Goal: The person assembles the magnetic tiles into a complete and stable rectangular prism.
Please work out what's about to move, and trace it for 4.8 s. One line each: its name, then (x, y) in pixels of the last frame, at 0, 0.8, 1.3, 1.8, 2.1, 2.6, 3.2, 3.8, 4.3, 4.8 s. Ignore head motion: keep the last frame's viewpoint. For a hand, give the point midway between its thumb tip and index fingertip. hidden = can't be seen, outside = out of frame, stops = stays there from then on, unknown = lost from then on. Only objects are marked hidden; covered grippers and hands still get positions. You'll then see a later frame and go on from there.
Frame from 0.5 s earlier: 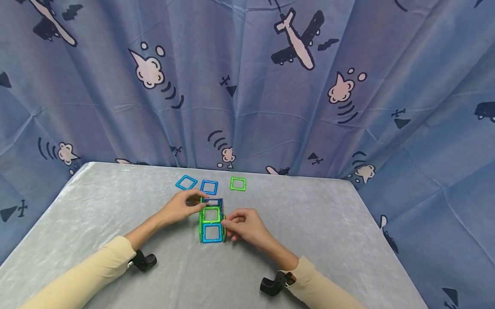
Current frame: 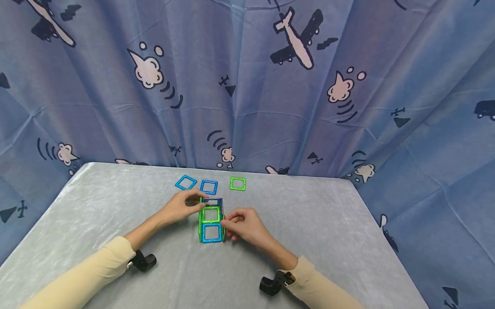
magnetic tile box structure: (211, 220) (211, 220) (212, 220) (215, 217) (218, 214) (222, 212) stops
green square magnetic tile: (224, 228) (223, 228) (224, 227) (229, 219) (234, 212) (234, 205) stops
right hand: (231, 222) (230, 224) (231, 231) (238, 228) (245, 215) (249, 205) (247, 202) (247, 201) (252, 189) (248, 187)

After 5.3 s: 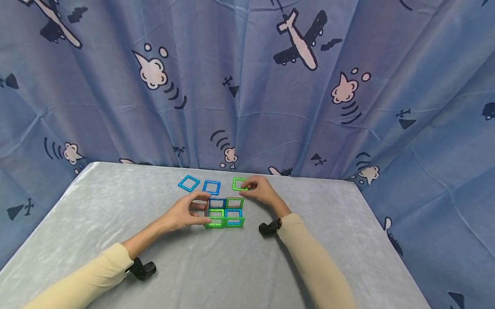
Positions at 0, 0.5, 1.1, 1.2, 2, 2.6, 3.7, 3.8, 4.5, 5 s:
green square magnetic tile: (241, 185) (242, 186) (247, 185) (248, 186) (255, 195) (256, 202) (257, 210) (257, 210) (253, 213) (250, 212)
right hand: (249, 191) (251, 191) (257, 191) (258, 191) (267, 193) (268, 198) (269, 205) (269, 205) (266, 208) (263, 208)

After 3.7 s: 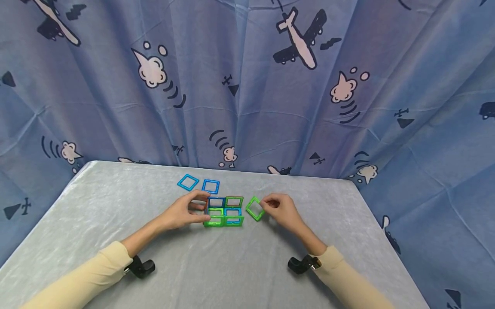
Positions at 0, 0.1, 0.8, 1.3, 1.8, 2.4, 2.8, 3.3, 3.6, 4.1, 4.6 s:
green square magnetic tile: (256, 209) (256, 209) (252, 212) (249, 211) (248, 212) (248, 211) (246, 211) stops
right hand: (269, 204) (269, 204) (266, 207) (263, 207) (259, 208) (258, 207) (255, 209) (252, 209) stops

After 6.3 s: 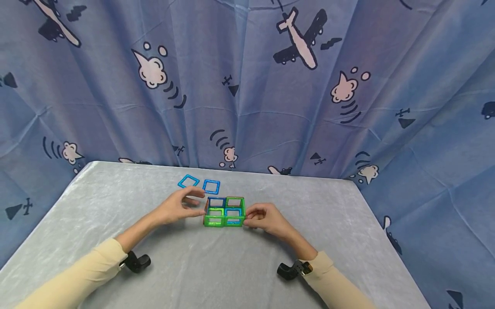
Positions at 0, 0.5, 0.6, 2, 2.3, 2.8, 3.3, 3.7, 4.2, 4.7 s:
blue square magnetic tile: (189, 182) (189, 182) (189, 182) (189, 183) (188, 182) (187, 183) (193, 189) (198, 193) (209, 198) (216, 204)
left hand: (212, 201) (198, 187) (196, 186) (194, 188) (194, 188) (194, 188) (199, 195) (205, 199) (216, 205) (223, 213)

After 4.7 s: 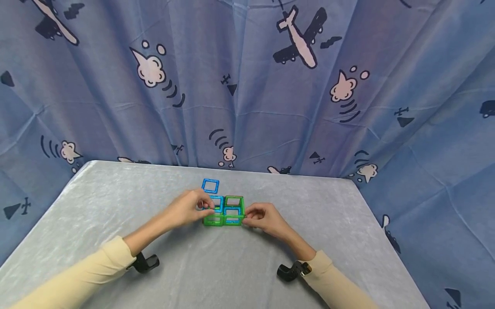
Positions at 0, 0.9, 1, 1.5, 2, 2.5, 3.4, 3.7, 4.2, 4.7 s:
left hand: (222, 212) (225, 214) (225, 214) (224, 213) (224, 212) (222, 212) (216, 204) (215, 203) (212, 192) (217, 189)

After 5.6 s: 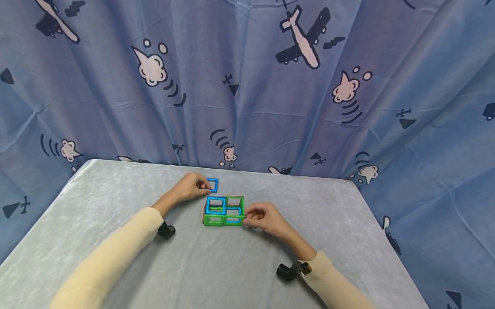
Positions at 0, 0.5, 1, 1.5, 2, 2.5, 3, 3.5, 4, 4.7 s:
blue square magnetic tile: (210, 185) (208, 182) (221, 189) (235, 203) stops
left hand: (219, 191) (218, 189) (229, 196) (244, 212) (245, 214) (245, 214) (222, 202) stops

